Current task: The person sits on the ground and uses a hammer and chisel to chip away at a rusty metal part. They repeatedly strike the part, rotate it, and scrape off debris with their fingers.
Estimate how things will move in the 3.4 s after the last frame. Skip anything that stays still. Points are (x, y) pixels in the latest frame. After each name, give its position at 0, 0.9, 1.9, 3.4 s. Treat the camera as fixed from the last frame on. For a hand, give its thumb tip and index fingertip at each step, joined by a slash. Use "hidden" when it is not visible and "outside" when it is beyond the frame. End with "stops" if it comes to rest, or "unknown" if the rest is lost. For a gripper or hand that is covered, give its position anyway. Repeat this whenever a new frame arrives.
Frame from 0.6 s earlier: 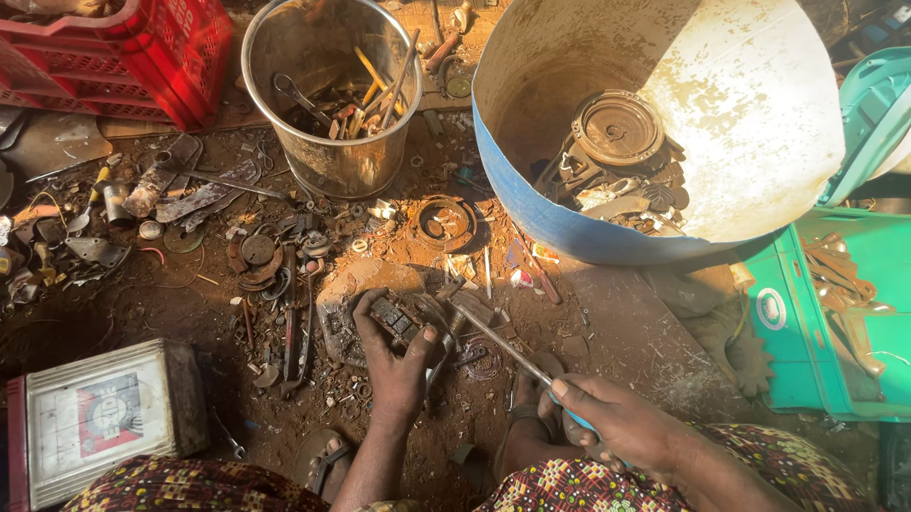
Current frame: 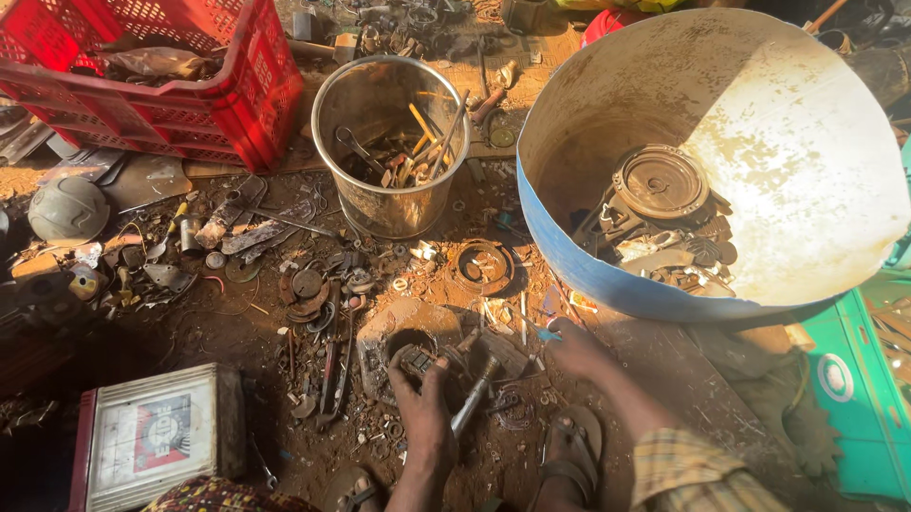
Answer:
small dark rusty metal part: (414, 363) (436, 373) (419, 356) (430, 352)
red-handled chisel: (567, 303) (570, 318) (566, 414) (565, 416)
left hand: (440, 361)/(409, 346) (459, 374)/(429, 356) (447, 366)/(414, 329) (465, 363)/(410, 324)
right hand: (548, 341)/(553, 325) (562, 340)/(587, 330) (616, 437)/(598, 426) (615, 423)/(592, 436)

